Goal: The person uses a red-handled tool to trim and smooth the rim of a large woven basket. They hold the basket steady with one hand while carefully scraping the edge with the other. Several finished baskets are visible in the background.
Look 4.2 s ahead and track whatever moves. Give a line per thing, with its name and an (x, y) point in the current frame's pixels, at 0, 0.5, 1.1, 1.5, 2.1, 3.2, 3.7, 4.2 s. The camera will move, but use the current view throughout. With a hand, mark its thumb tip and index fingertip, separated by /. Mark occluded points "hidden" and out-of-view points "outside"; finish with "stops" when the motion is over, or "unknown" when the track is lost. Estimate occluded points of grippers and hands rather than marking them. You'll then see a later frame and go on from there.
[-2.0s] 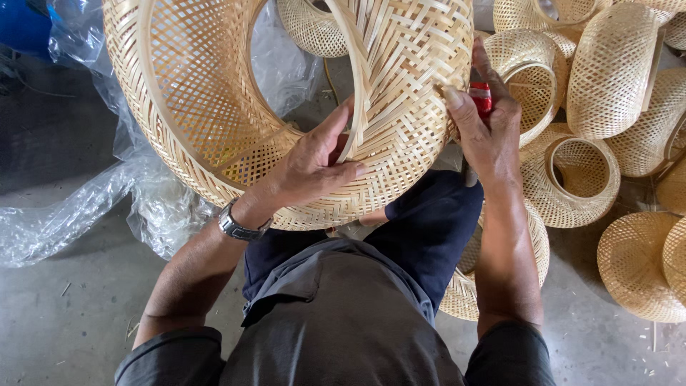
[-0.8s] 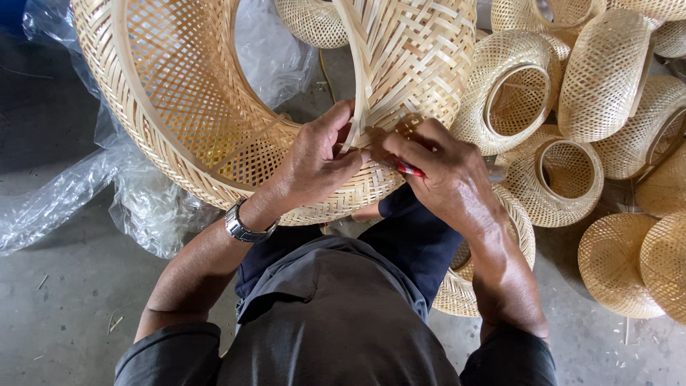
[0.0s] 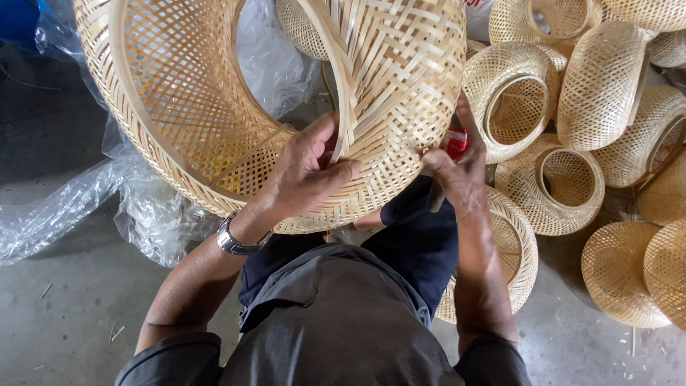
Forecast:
large woven bamboo basket: (270, 86) (274, 80) (210, 49) stops
knife with red-wrapped grip: (454, 145) (454, 154) (395, 177) (372, 173) (372, 168) (376, 169) (378, 167) (382, 168)
left hand: (358, 165)/(362, 110) (346, 59)/(366, 29) (328, 66)/(324, 21) (323, 69)/(319, 27) (314, 71)/(312, 31) (324, 79)/(322, 44) (327, 81)/(325, 49) (327, 82)/(325, 49)
right hand: (429, 156)/(453, 91) (422, 156)/(452, 103) (357, 183)/(374, 120) (333, 185)/(368, 109) (333, 183)/(364, 103) (334, 175)/(369, 97) (337, 177)/(371, 94) (347, 180)/(368, 97)

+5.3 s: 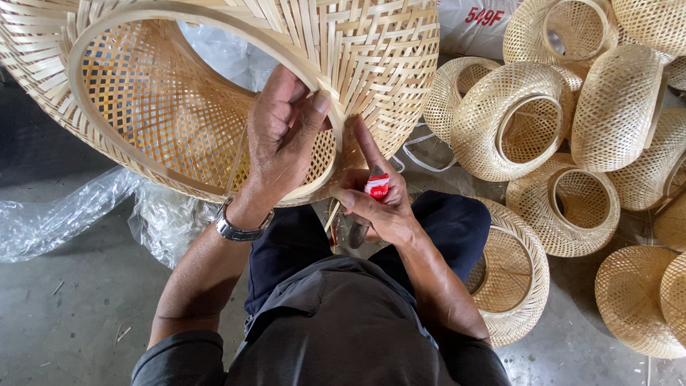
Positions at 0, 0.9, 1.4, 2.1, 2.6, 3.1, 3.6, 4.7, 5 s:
large woven bamboo basket: (217, 73) (220, 66) (220, 68) (205, 85) (245, 83) (238, 90) (237, 91) (230, 87) (237, 85)
knife with red-wrapped grip: (376, 189) (435, 145) (422, 156) (397, 187) (404, 235) (421, 172) (412, 157) (412, 168) (446, 172)
left hand: (321, 95)/(318, 58) (342, 115)/(342, 95) (352, 63)/outside (349, 114)/(309, 57) (373, 146)/(369, 130) (376, 149)/(373, 131) (378, 151)/(377, 133) (372, 146)/(370, 114) (360, 139)/(357, 141)
right hand: (340, 197)/(362, 124) (394, 155)/(434, 83) (392, 154)/(422, 109) (376, 180)/(387, 151) (417, 205)/(406, 204) (418, 173)/(430, 152) (407, 166)/(426, 137) (413, 171)/(424, 149) (420, 157)/(452, 121)

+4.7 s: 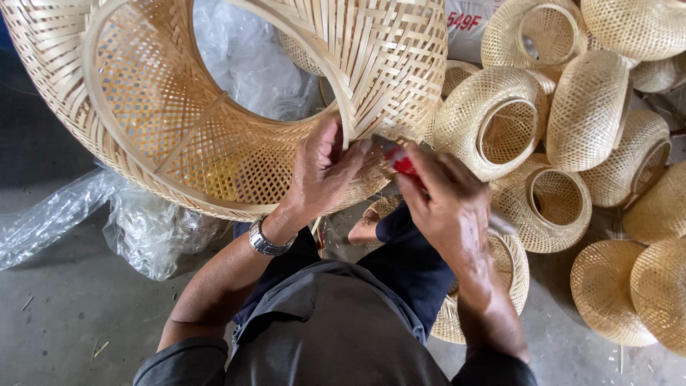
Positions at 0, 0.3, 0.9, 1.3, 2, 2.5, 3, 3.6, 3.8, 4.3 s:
large woven bamboo basket: (223, 80) (230, 79) (231, 80) (228, 78) (198, 75) (198, 79) (200, 80) (203, 80) (205, 78) (219, 79)
knife with red-wrapped grip: (403, 163) (435, 167) (427, 170) (425, 166) (399, 164) (386, 194) (375, 193) (373, 191) (381, 191) (391, 171)
left hand: (364, 142)/(364, 110) (353, 134)/(350, 137) (359, 136)/(356, 112) (321, 102)/(328, 68) (329, 108)/(330, 76) (322, 121)/(320, 87) (328, 125)/(322, 92) (326, 128)/(324, 89) (337, 138)/(319, 89) (335, 140)/(330, 97)
right hand: (404, 167)/(414, 145) (410, 153)/(440, 118) (400, 161)/(434, 120) (389, 171)/(438, 110) (370, 167)/(410, 117) (353, 202)/(372, 137) (342, 206)/(362, 132) (342, 210)/(358, 134) (348, 206)/(357, 141) (380, 161)/(370, 125)

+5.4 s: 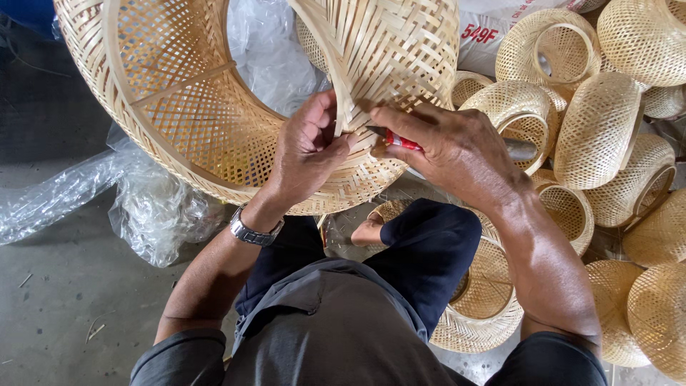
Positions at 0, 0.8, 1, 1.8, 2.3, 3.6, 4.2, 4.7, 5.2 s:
large woven bamboo basket: (257, 75) (257, 74) (262, 74) (272, 75) (276, 75) (249, 73) (248, 70) (248, 69) (264, 76)
knife with red-wrapped grip: (407, 140) (400, 137) (398, 146) (463, 160) (458, 167) (423, 149) (420, 151) (418, 156) (467, 172)
left hand: (355, 135)/(353, 89) (357, 136)/(357, 99) (359, 134)/(356, 103) (367, 121)/(358, 104) (384, 124)/(378, 88) (391, 136)/(386, 114) (392, 140)/(389, 114) (380, 136)/(380, 105) (365, 128)/(365, 128)
right hand: (381, 160)/(375, 118) (378, 154)/(377, 122) (380, 154)/(374, 125) (410, 157)/(460, 111) (413, 162)/(455, 117) (414, 158)/(440, 126) (413, 164)/(433, 136) (418, 165)/(430, 142) (436, 149)/(467, 122)

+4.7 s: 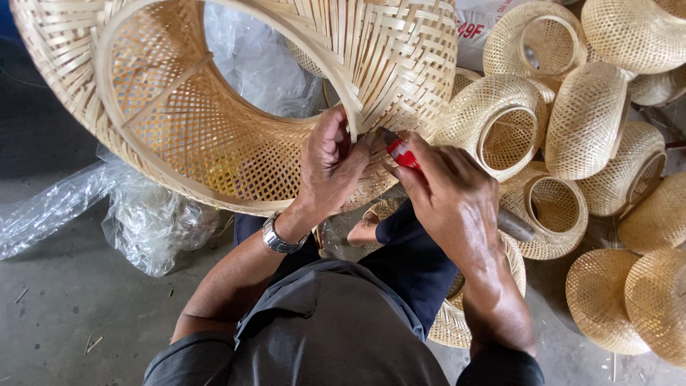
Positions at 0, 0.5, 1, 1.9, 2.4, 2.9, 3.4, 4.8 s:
large woven bamboo basket: (234, 77) (250, 83) (246, 81) (249, 82) (260, 85) (253, 88) (267, 87) (252, 70)
knife with red-wrapped grip: (405, 155) (453, 169) (387, 177) (403, 159) (419, 141) (412, 139) (470, 124) (450, 131)
left hand: (367, 137)/(365, 108) (351, 130)/(351, 130) (354, 135)/(357, 127) (365, 149)/(360, 124) (364, 149)/(359, 126) (362, 145)/(358, 123) (292, 65)/(312, 41) (287, 49)/(297, 9)
right hand: (405, 164)/(416, 141) (422, 148)/(451, 120) (376, 176)/(376, 137) (399, 145)/(375, 125) (407, 140)/(382, 124) (396, 143)/(387, 129) (428, 144)/(467, 58) (384, 141)/(463, 74)

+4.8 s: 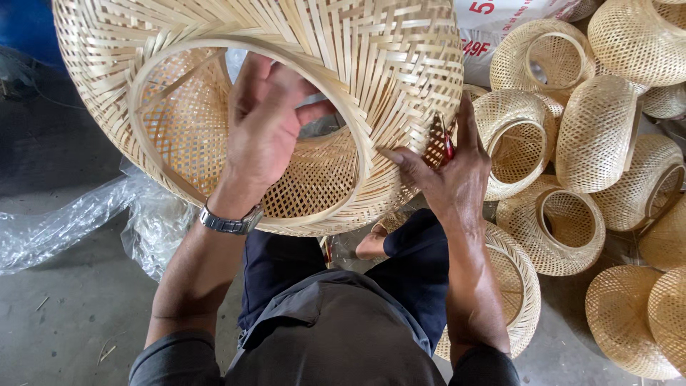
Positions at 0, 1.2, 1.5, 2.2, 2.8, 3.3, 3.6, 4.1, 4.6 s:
large woven bamboo basket: (259, 94) (238, 81) (257, 83) (275, 95) (249, 96) (245, 98) (240, 100) (250, 99) (239, 102)
knife with red-wrapped grip: (448, 148) (452, 146) (471, 136) (477, 149) (409, 188) (427, 190) (434, 190) (393, 215) (387, 211)
left hand: (288, 77)/(298, 41) (323, 90)/(322, 61) (342, 119)/(342, 91) (358, 113)/(352, 96) (358, 135)/(354, 90) (352, 146)/(346, 117) (352, 146)/(344, 116) (356, 150)/(350, 128) (352, 156)/(348, 134)
right hand: (384, 158)/(460, 94) (413, 140)/(462, 98) (423, 146)/(481, 80) (425, 166)/(474, 84) (371, 189)/(427, 139) (410, 177)/(439, 149) (432, 192)/(432, 163) (357, 220)/(372, 160) (355, 227)/(366, 154)

